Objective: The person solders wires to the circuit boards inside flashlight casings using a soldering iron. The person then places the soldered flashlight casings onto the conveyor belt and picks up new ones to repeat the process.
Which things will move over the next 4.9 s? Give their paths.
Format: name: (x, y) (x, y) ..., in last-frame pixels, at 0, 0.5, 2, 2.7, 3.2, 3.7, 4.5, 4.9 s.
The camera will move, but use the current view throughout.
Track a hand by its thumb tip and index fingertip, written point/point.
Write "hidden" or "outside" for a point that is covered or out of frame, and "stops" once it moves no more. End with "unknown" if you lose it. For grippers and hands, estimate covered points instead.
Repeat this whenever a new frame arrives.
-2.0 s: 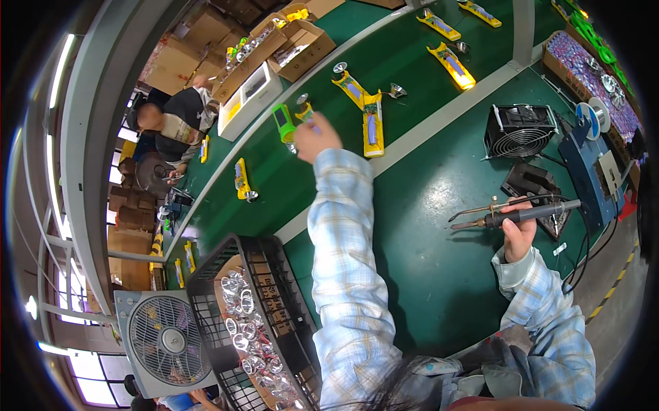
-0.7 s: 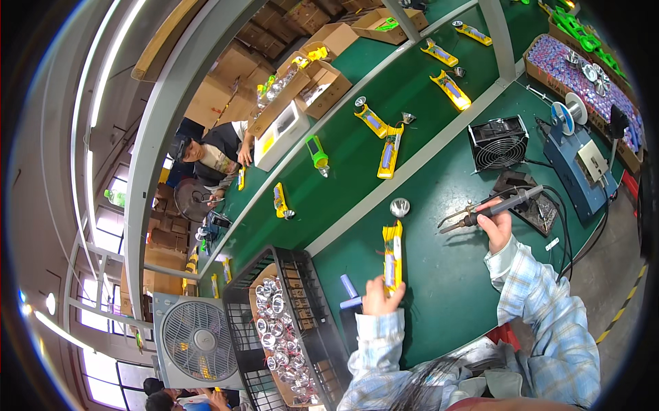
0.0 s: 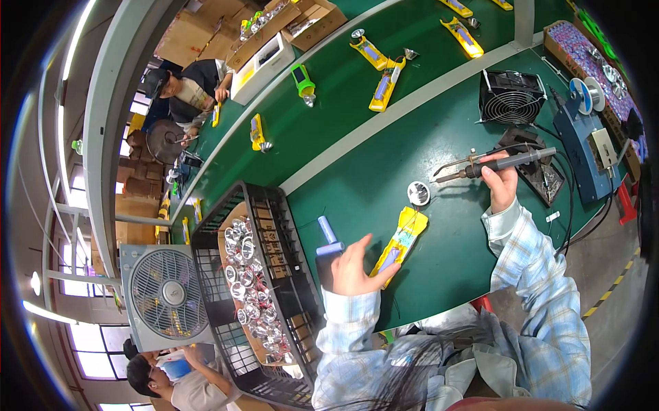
soldering iron with solder feed tube: (496, 164) (493, 173) (507, 175) (499, 168) (488, 186) (473, 207) (466, 232) (459, 235)
yellow flashlight casing with circuit board: (399, 245) (413, 249) (405, 251) (405, 251) (415, 251) (421, 258) (424, 259) (426, 262)
yellow flashlight casing with circuit board: (371, 53) (371, 53) (339, 50) (373, 199) stops
left hand: (394, 268)/(370, 239) (397, 263)/(398, 255) (341, 60)/(334, 67) (376, 234)/(357, 214) (392, 262)/(394, 253) (405, 272)/(401, 261) (405, 270)/(401, 262) (406, 264)/(404, 259)
right hand: (484, 171)/(482, 162) (479, 181)/(478, 169) (482, 175)/(483, 164) (487, 173)/(486, 163) (484, 194)/(481, 177) (478, 217)/(476, 199) (466, 247)/(473, 225) (459, 255)/(465, 229)

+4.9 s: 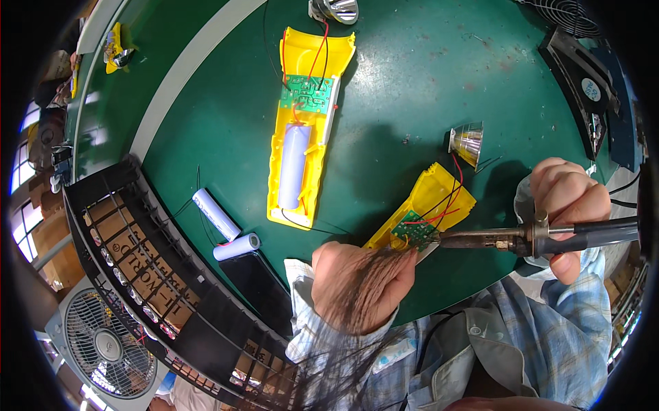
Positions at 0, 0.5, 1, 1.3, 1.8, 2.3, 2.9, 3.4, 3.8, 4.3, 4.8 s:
soldering iron with solder feed tube: (546, 238) (541, 235) (539, 232) (539, 232) (538, 230) (543, 232) (558, 230) (561, 216) (576, 203) (585, 197) (577, 179)
yellow flashlight casing with circuit board: (417, 225) (419, 225) (419, 224) (420, 224) (421, 224) (422, 224) (421, 219) (419, 218) (418, 217) (419, 215) (412, 210)
right hand: (548, 289)/(563, 231) (542, 281)/(556, 226) (540, 277)/(554, 226) (542, 281)/(557, 227) (540, 280)/(554, 223) (543, 270)/(561, 221) (564, 274)/(579, 221) (574, 259)/(584, 200) (581, 251)/(587, 183) (614, 227)/(601, 177) (603, 184)/(585, 161)

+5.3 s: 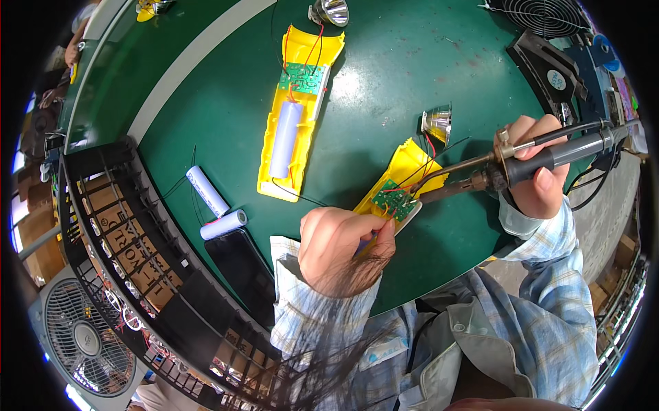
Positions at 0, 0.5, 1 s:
right hand: (544, 176)/(526, 147) (556, 183)/(542, 150) (532, 185)/(511, 155)

